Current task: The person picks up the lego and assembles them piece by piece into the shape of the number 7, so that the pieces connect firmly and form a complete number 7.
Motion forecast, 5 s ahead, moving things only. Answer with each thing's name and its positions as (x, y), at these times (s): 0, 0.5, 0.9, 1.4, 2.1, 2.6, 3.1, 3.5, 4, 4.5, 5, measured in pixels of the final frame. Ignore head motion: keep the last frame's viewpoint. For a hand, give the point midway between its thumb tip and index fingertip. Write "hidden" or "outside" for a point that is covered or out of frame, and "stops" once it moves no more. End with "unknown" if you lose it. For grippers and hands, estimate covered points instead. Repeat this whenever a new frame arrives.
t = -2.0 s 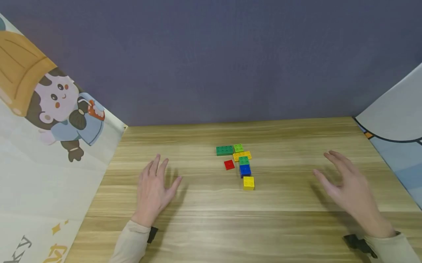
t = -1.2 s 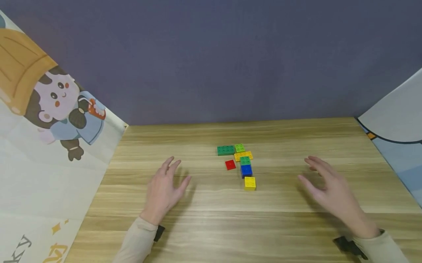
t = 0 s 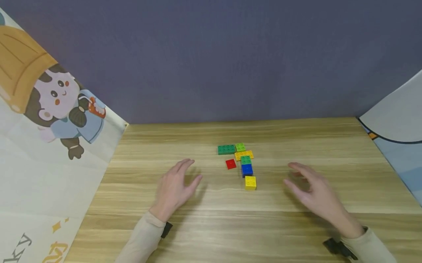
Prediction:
left hand: (199, 170) (206, 170) (212, 170) (221, 172) (234, 172) (242, 171) (246, 171) stops
right hand: (291, 175) (282, 177) (275, 180) (265, 183) (258, 185) stops

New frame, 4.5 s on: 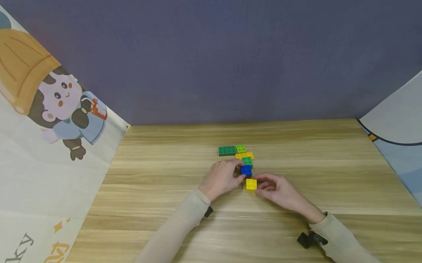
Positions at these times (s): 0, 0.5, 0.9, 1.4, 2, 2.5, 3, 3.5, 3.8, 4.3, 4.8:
blue square lego brick: (247, 171) (246, 171) (244, 171) (243, 171) (243, 171) (243, 170) (244, 171) (246, 173) (248, 175) (251, 178) (251, 178)

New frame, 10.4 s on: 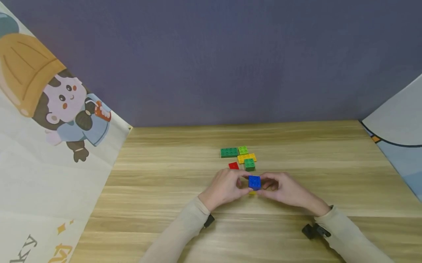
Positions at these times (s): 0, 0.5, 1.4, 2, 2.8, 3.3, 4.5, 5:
right hand: (259, 191) (262, 185) (264, 171) (261, 167) (257, 164) stops

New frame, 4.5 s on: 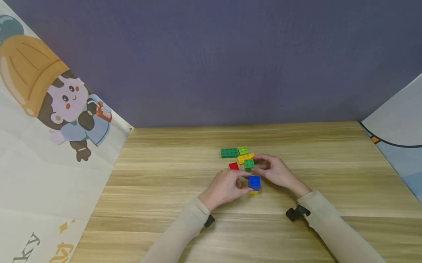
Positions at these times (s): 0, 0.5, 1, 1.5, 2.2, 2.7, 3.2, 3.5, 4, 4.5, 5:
green square lego brick: (249, 165) (251, 164) (253, 166) (256, 167) (260, 168) (261, 167) (262, 167) (262, 166) (262, 169) (262, 169) (260, 172)
right hand: (255, 165) (256, 164) (258, 166) (261, 167) (266, 168) (267, 167) (268, 166) (269, 167) (269, 169) (269, 169) (267, 172)

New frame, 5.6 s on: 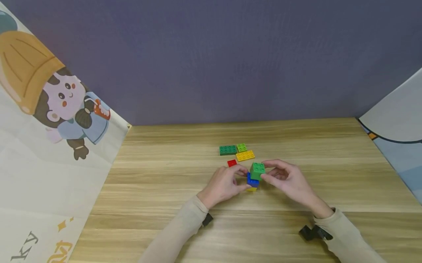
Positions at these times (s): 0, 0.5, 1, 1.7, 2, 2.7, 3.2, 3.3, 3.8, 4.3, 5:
left hand: (252, 182) (252, 181) (252, 181) (252, 182) (252, 182) (253, 182) (258, 175) stops
right hand: (265, 172) (263, 175) (261, 176) (260, 178) (259, 178) (259, 179) (260, 179) (259, 179) (261, 178) (262, 178) (270, 160)

